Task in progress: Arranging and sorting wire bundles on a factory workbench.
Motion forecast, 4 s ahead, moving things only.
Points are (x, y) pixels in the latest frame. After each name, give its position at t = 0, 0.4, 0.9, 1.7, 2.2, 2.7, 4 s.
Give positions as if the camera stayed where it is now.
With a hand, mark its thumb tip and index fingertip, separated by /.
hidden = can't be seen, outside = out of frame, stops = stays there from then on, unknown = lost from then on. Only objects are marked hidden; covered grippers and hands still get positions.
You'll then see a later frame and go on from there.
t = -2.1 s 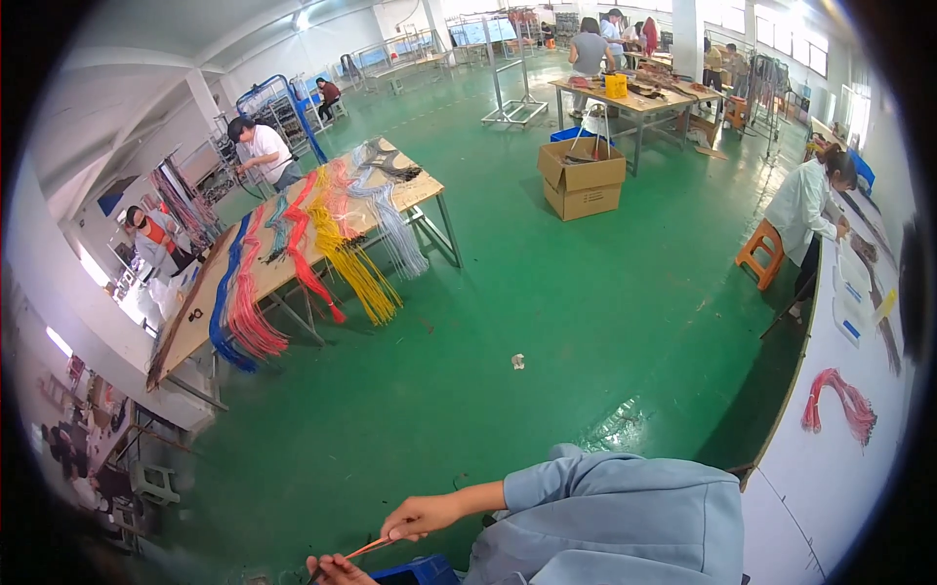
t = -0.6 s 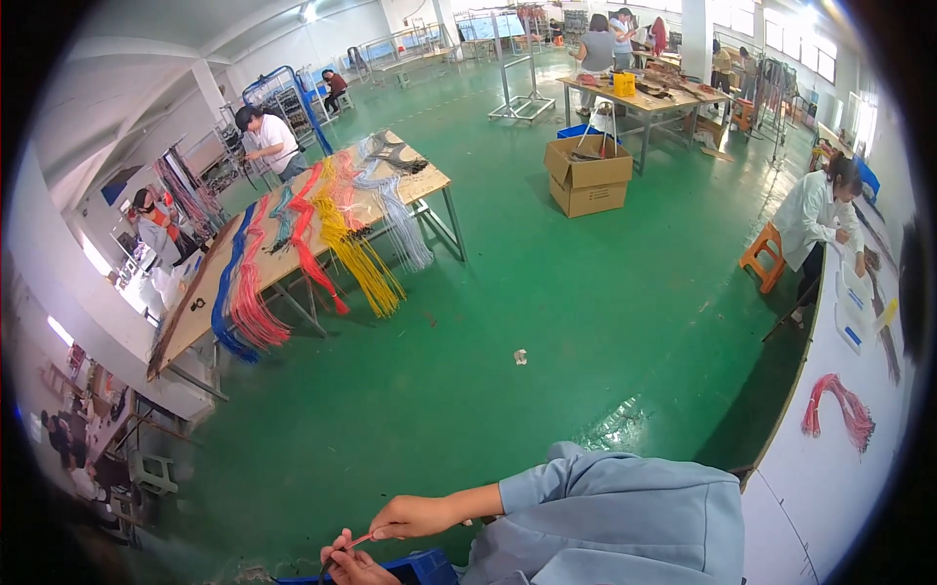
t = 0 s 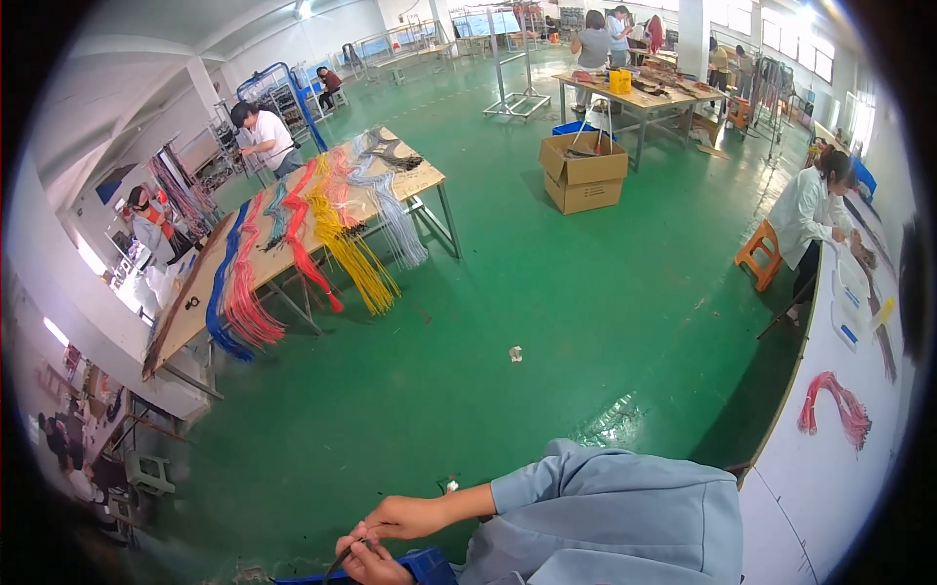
black-sleeved wire harness: (340, 557) (332, 563) (340, 557) (351, 571) (345, 574) (331, 565) outside
left hand: (346, 546)/(356, 533) (334, 556)/(341, 545) (322, 573)/(330, 551) outside/(325, 579) (327, 574)/(342, 567) (334, 562)/(351, 547) outside
right hand: (373, 538)/(378, 541) (377, 541)/(382, 542) (374, 543)/(381, 541) (393, 565)/(391, 564) (382, 561)/(387, 558) (385, 537)/(386, 539) outside

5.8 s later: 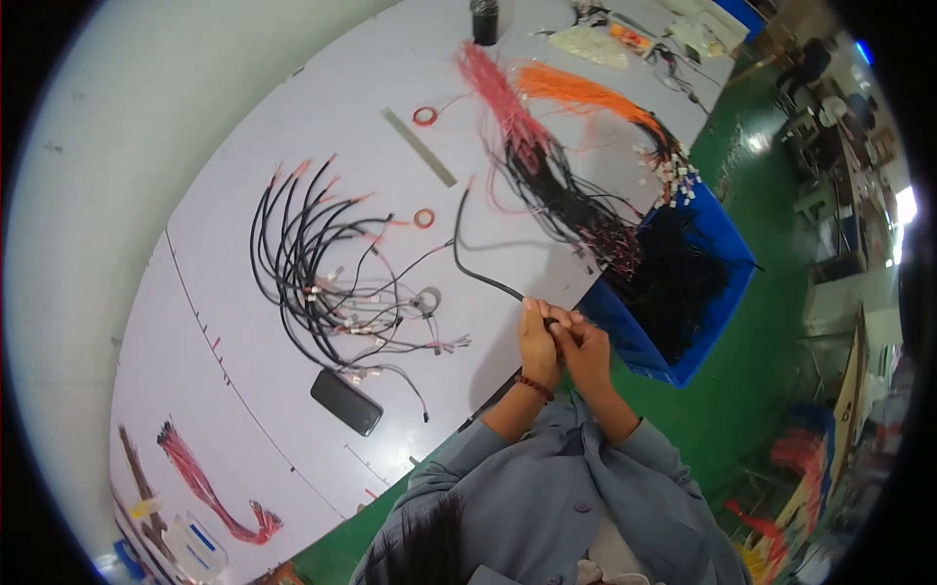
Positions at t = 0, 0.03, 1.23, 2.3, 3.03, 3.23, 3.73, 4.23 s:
black-sleeved wire harness: (505, 288) (499, 290) (280, 280) hidden hidden hidden hidden hidden
orange, pink and black wires with connectors: hidden hidden hidden (634, 167) (607, 155) (633, 165) (670, 304) (721, 326)
left hand: (526, 298)/(549, 312) (521, 300)/(544, 314) (313, 306)/(292, 295) (456, 164)/(460, 157) (597, 193)/(600, 205) (652, 198)/(656, 210) (627, 202)/(635, 206) (715, 336)/(714, 347)
right hand: (558, 325)/(558, 328) (553, 324)/(553, 328) (469, 333)/(464, 328) (693, 177)/(687, 176) (645, 183)/(647, 191) (675, 220)/(671, 230) (701, 408)/(697, 419) (731, 317)/(718, 307)

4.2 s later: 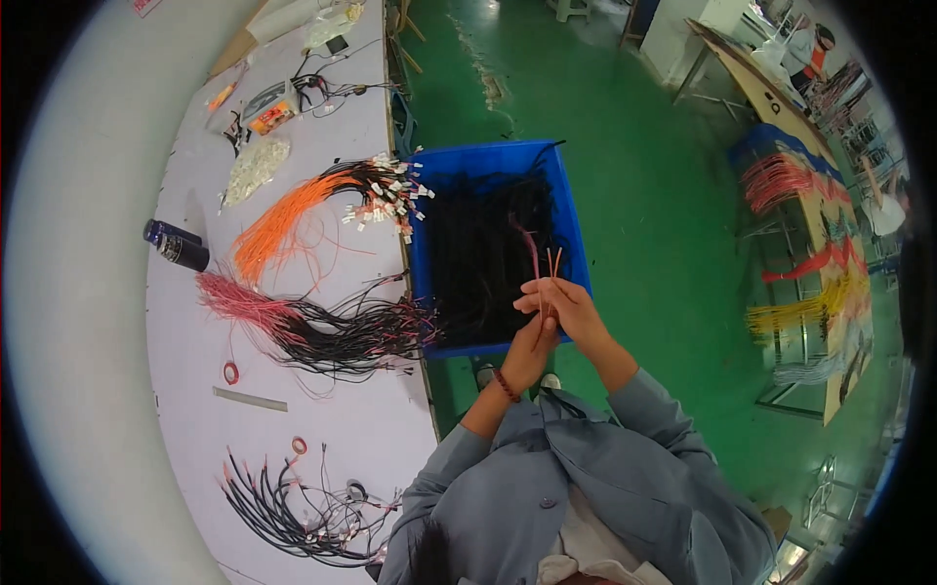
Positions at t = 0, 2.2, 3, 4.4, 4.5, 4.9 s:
orange, pink and black wires with connectors: (546, 300) (666, 336) (661, 397) (673, 417) (673, 419) (682, 424)
black sleeve tube: hidden (527, 276) (658, 346) (687, 355) (688, 357) (690, 335)
left hand: (548, 318)/(561, 319) (547, 310)/(551, 301) (649, 387)/(650, 390) (672, 402)/(666, 407) (674, 404)/(669, 407) (671, 394)/(666, 389)
right hand: (544, 285)/(527, 284) (667, 341)/(648, 346) (660, 410)/(636, 406) (670, 422)/(659, 411) (672, 422)/(662, 411) (674, 423)/(674, 413)

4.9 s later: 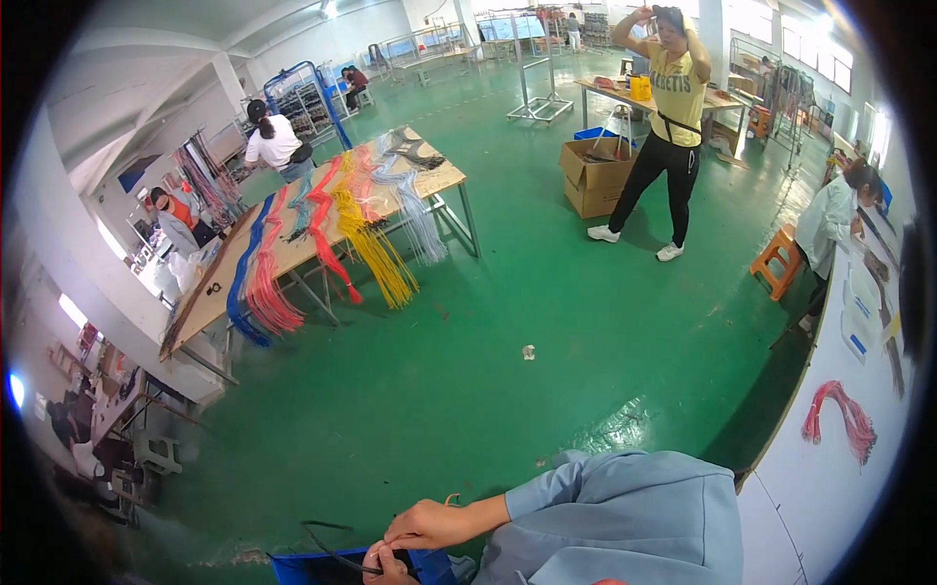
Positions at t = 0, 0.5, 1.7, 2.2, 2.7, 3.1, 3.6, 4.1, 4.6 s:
orange, pink and black wires with connectors: (403, 532) (398, 531) (395, 526) (396, 532) (401, 529) (417, 525) (424, 534) (432, 539) (434, 539)
black sleeve tube: (325, 550) (344, 575) (334, 561) (331, 566) (338, 563) (353, 561) outside (339, 544) (356, 561)
left hand: (381, 547)/(385, 542) (371, 563)/(362, 550) (347, 550)/(347, 541) (355, 547)/(351, 540) (358, 548)/(355, 542) (408, 527)/(399, 524) (418, 526)/(398, 534) (437, 535)/(410, 535) (432, 540)/(403, 544)
right hand: (397, 550)/(394, 544) (396, 535)/(393, 534) (400, 528)/(390, 524) (397, 530)/(401, 531) (404, 531)/(395, 528) (396, 519)/(376, 491) (388, 507)/(386, 510) (396, 520)/(393, 524) (394, 515)/(397, 523)

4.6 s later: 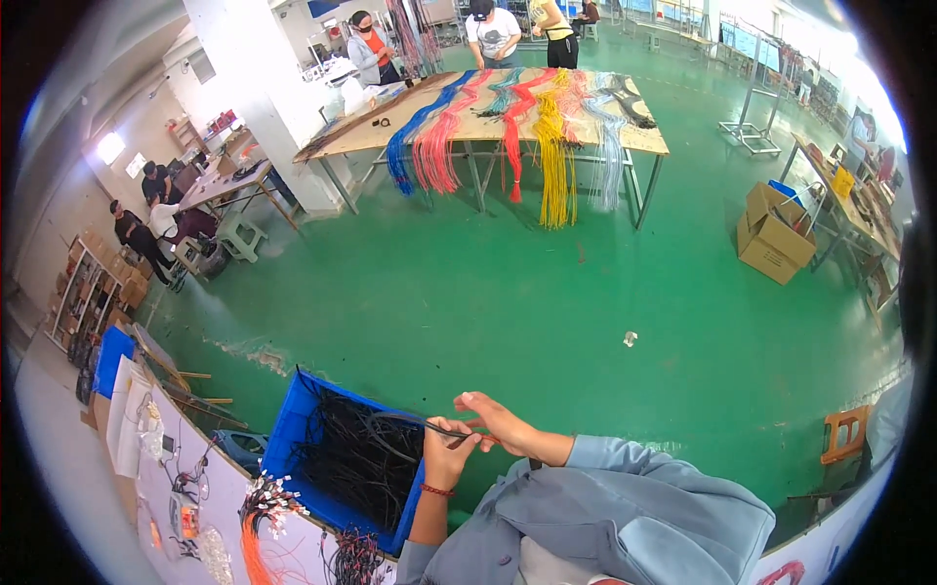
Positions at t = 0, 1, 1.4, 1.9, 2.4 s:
orange, pink and black wires with connectors: (480, 439) (458, 430) (472, 430) (467, 425) (451, 432)
black sleeve tube: (395, 417) (364, 432) (390, 432) (361, 441) (349, 443)
left hand: (477, 438)/(450, 426) (420, 431)/(394, 427) (445, 427)/(430, 426) (437, 426)/(422, 422) (399, 422)/(385, 412)
right hand: (468, 396)/(459, 404) (472, 435)/(465, 431) (464, 434)/(461, 432) (466, 430)/(454, 423) (466, 433)/(460, 433)

